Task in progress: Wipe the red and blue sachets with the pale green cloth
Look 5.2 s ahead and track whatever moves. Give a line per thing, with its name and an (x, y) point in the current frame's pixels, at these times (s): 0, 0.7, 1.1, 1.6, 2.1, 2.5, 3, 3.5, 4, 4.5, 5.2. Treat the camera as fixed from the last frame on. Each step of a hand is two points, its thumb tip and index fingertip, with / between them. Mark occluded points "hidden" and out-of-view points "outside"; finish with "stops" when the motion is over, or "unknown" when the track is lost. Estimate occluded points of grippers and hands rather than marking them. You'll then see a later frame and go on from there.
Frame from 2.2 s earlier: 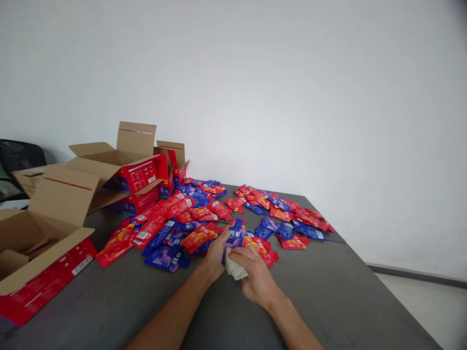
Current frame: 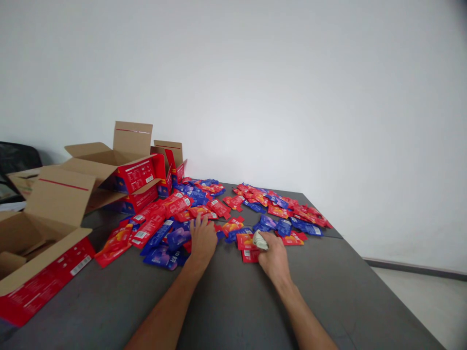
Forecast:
pale green cloth: (260, 241) (255, 243) (254, 240) (258, 238) (245, 249) (248, 247) (242, 250) (236, 258) (260, 242) stops
blue sachet: (238, 234) (239, 231) (245, 237) (251, 243) (247, 233) (237, 237) (233, 248) (234, 234) (197, 222) (191, 231) (191, 231)
red sachet: (232, 226) (232, 226) (232, 226) (232, 226) (232, 226) (232, 226) (232, 226) (232, 226) (232, 226) (240, 224) (249, 229)
left hand: (213, 229)/(217, 224) (232, 236)/(235, 230) (241, 254)/(245, 226) (240, 264)/(251, 229) (237, 246)/(241, 226) (236, 235)/(234, 223) (235, 229)/(242, 233) (231, 225)/(237, 225) (205, 226)/(206, 217) (239, 231)/(239, 226) (246, 236)/(244, 229)
right hand: (266, 251)/(257, 234) (259, 250)/(250, 236) (259, 247)/(250, 230) (264, 251)/(253, 230) (251, 255)/(240, 238) (253, 252)/(244, 236) (251, 258)/(238, 239) (247, 266)/(229, 248) (268, 252)/(256, 236) stops

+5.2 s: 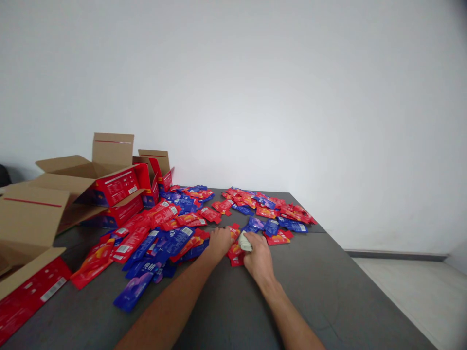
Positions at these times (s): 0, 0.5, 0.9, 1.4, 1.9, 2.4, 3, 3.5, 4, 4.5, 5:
pale green cloth: (244, 242) (239, 244) (237, 243) (220, 263) (225, 253) (237, 243) (227, 255) (247, 243) (246, 242) (231, 250) (221, 259)
red sachet: (233, 232) (229, 230) (226, 251) (218, 235) (213, 243) (220, 253) (210, 229) (182, 229) (179, 238) stops
red sachet: (234, 251) (234, 251) (234, 251) (234, 251) (234, 251) (234, 251) (234, 251) (234, 251) (228, 246) (218, 240) (222, 234)
left hand: (233, 240)/(231, 233) (230, 231)/(232, 227) (229, 243)/(234, 235) (218, 232)/(225, 229) (218, 236)/(220, 228) (224, 237)/(235, 237) (212, 231)/(216, 223) (193, 234)/(195, 226) (234, 256)/(241, 245) (226, 259)/(230, 231) (216, 260)/(225, 229)
right hand: (252, 252)/(242, 237) (246, 251)/(236, 235) (245, 251)/(233, 234) (230, 270)/(210, 254) (232, 259)/(220, 243) (242, 252)/(232, 233) (234, 260)/(220, 244) (254, 252)/(244, 237) (252, 250)/(244, 235) (239, 256)/(225, 239) (230, 266)/(212, 249)

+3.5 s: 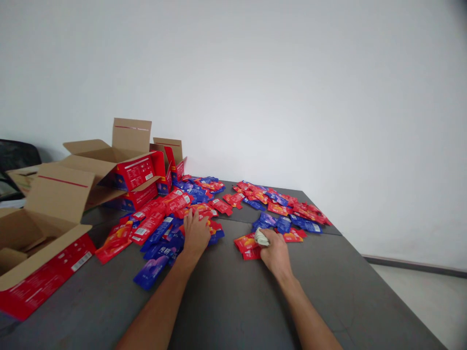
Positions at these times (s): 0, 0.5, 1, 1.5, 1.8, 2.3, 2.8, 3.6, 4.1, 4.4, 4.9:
pale green cloth: (261, 238) (260, 237) (246, 243) (237, 252) (248, 243) (251, 242) (236, 251) (239, 251) (252, 239) (265, 233) (250, 238)
red sachet: (245, 242) (252, 241) (244, 234) (246, 228) (237, 229) (234, 227) (243, 228) (233, 227) (190, 214) (188, 219) (188, 219)
red sachet: (252, 254) (252, 254) (252, 254) (252, 254) (252, 254) (252, 254) (252, 254) (252, 254) (252, 254) (252, 254) (235, 235)
left hand: (207, 224)/(209, 217) (247, 249)/(255, 240) (242, 253)/(245, 225) (232, 252)/(241, 222) (234, 235)/(231, 215) (232, 233)/(229, 217) (232, 227)/(242, 229) (231, 229)/(235, 220) (200, 218)/(204, 211) (249, 250)/(254, 238) (236, 237)/(240, 230)
right hand: (268, 248)/(258, 232) (266, 246)/(258, 230) (254, 251)/(241, 232) (244, 259)/(228, 241) (255, 250)/(246, 231) (255, 250)/(248, 231) (242, 257)/(231, 240) (247, 260)/(232, 238) (259, 248)/(250, 231) (269, 243)/(263, 226) (256, 247)/(246, 231)

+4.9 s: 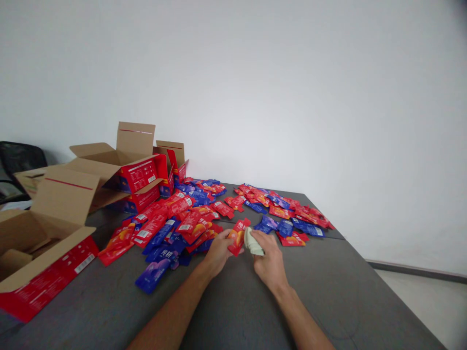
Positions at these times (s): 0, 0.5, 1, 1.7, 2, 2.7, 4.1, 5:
pale green cloth: (252, 242) (258, 240) (252, 245) (238, 257) (251, 245) (243, 250) (279, 238) (242, 252)
red sachet: (237, 238) (245, 247) (239, 234) (240, 233) (240, 248) (192, 216) hidden hidden
blue sachet: hidden hidden hidden hidden hidden hidden (262, 236) (241, 233)
left hand: (238, 241)/(242, 234) (240, 263)/(252, 232) (236, 233)/(237, 223) (234, 229)/(240, 232) (240, 234)/(247, 232) (210, 220)/(210, 210) (266, 249)/(263, 239) (236, 253)/(244, 227)
right hand: (258, 251)/(248, 234) (264, 250)/(254, 229) (258, 253)/(248, 234) (247, 263)/(232, 245) (258, 255)/(247, 234) (254, 260)/(238, 241) (283, 246)/(277, 233) (250, 257)/(236, 242)

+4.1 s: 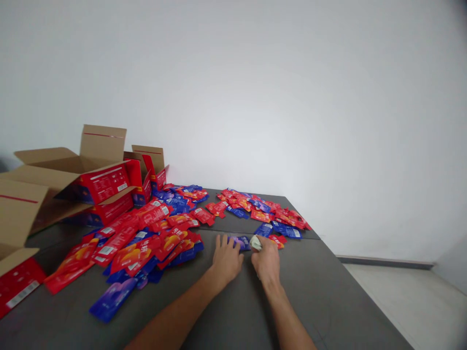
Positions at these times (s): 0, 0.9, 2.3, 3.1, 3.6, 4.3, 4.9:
pale green cloth: (256, 243) (215, 261) (213, 262) (213, 264) (236, 247) (218, 268) (219, 267)
blue sachet: (239, 242) (214, 241) (208, 241) (214, 247) (205, 246) (210, 246) (210, 246)
blue sachet: hidden (207, 288) (207, 288) (207, 288) (207, 288) (204, 265) (206, 266)
left hand: (243, 255)/(241, 245) (208, 263)/(218, 234) (203, 235)/(212, 232) (211, 240)/(220, 243) (203, 251)/(207, 243) (216, 271)/(215, 267) (217, 270)/(216, 268)
right hand: (259, 250)/(254, 237) (223, 266)/(209, 251) (221, 266)/(208, 250) (222, 270)/(205, 253) (241, 256)/(233, 241) (225, 273)/(209, 260) (230, 275)/(214, 265)

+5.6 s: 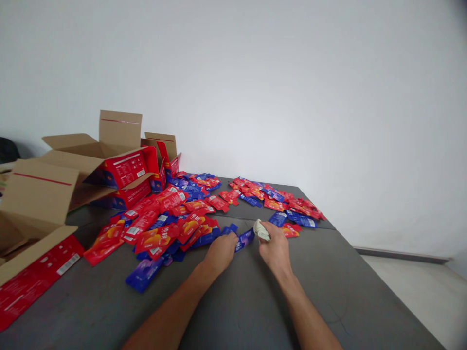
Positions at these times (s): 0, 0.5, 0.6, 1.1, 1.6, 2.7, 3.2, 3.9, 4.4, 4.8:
pale green cloth: (261, 230) (242, 247) (247, 240) (251, 243) (247, 239) (253, 236) (278, 267) (275, 275) stops
blue sachet: (244, 239) (237, 246) (237, 246) (240, 247) (224, 224) (176, 219) stops
bunch of red and blue sachets: (299, 217) (299, 217) (299, 217) (299, 217) (299, 217) (299, 217) (299, 217) (295, 214) (291, 217) (280, 220)
left hand: (237, 239)/(239, 245) (235, 248)/(236, 250) (235, 251)/(236, 248) (242, 255)/(239, 239) (217, 235)/(226, 222) (238, 234)/(240, 224) (272, 232)/(272, 224) (299, 223)/(293, 205) (299, 227)/(293, 211) (281, 225)/(281, 216)
right hand: (264, 237)/(258, 223) (249, 253)/(235, 241) (255, 249)/(243, 237) (261, 251)/(248, 240) (254, 251)/(242, 235) (262, 247)/(251, 234) (284, 240)/(282, 231) (307, 199)/(305, 198) (295, 201)/(297, 201) (287, 206)/(286, 207)

